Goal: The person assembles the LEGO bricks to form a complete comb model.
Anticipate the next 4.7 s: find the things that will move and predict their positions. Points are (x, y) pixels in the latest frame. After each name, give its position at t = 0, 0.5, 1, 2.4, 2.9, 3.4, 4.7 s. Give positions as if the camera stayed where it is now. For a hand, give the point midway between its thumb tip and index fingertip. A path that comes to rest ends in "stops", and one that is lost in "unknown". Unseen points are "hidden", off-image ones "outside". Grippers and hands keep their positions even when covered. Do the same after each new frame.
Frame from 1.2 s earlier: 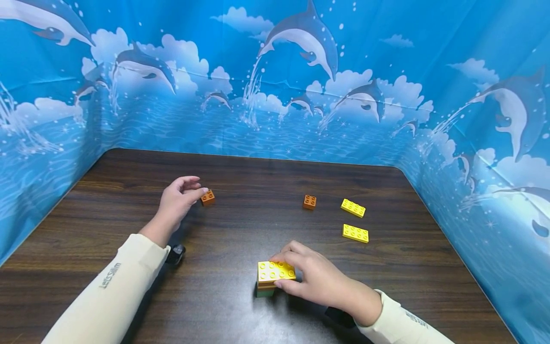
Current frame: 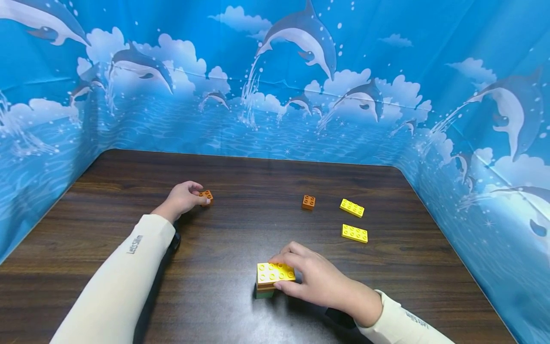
brown 2x2 LEGO brick: (205, 197) (205, 197) (205, 198) (215, 181) (230, 193) (249, 219) (268, 268)
left hand: (199, 194) (200, 197) (199, 198) (208, 182) (224, 194) (242, 220) (263, 269)

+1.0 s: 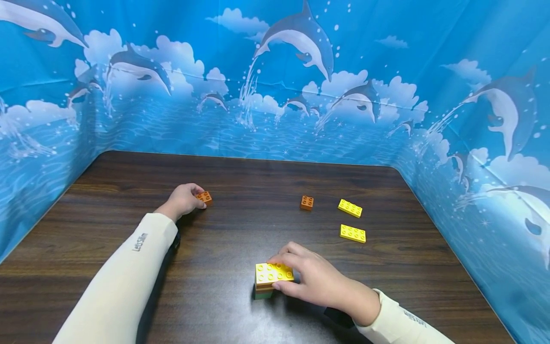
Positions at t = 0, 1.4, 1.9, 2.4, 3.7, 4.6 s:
brown 2x2 LEGO brick: (204, 199) (213, 181) (228, 193) (247, 219) (266, 268) (265, 269)
left hand: (198, 199) (206, 183) (222, 195) (241, 221) (261, 269) (260, 272)

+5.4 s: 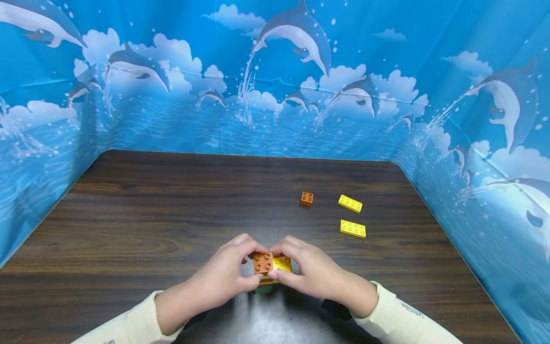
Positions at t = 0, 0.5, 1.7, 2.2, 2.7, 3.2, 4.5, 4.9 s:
right hand: (262, 266) (263, 267) (263, 268) (262, 267) (263, 267) (281, 244) (336, 220) (342, 227)

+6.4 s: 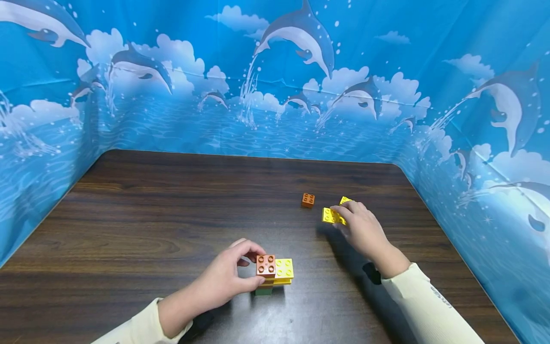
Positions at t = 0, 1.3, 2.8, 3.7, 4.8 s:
yellow 2x4 LEGO plate: (336, 217) (292, 243) (276, 262) stops
right hand: (327, 220) (281, 245) (263, 263) (263, 265) (270, 266)

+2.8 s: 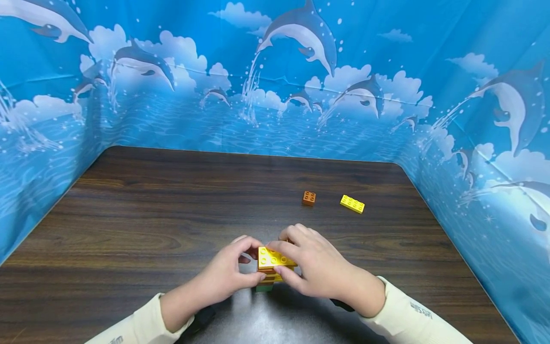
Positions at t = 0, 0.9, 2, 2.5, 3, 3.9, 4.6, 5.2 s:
right hand: (265, 260) (264, 262) (271, 262) (271, 262) (271, 262) (280, 235) (295, 196) (302, 192)

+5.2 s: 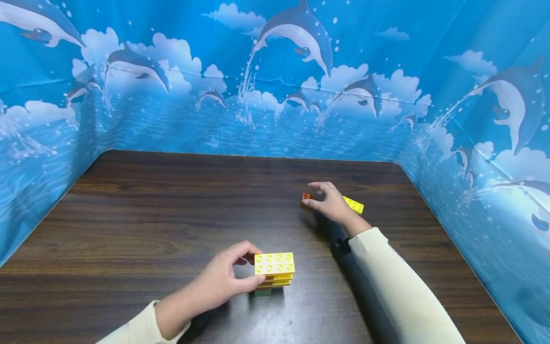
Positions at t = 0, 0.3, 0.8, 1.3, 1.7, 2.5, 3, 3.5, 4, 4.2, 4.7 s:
brown 2x2 LEGO brick: (307, 200) (307, 199) (307, 199) (307, 199) (302, 196) (290, 207) (282, 225) (276, 243) (268, 254) (266, 257) (264, 260)
right hand: (300, 193) (302, 195) (303, 198) (303, 199) (298, 197) (286, 209) (279, 228) (271, 245) (265, 255) (262, 258) (260, 261)

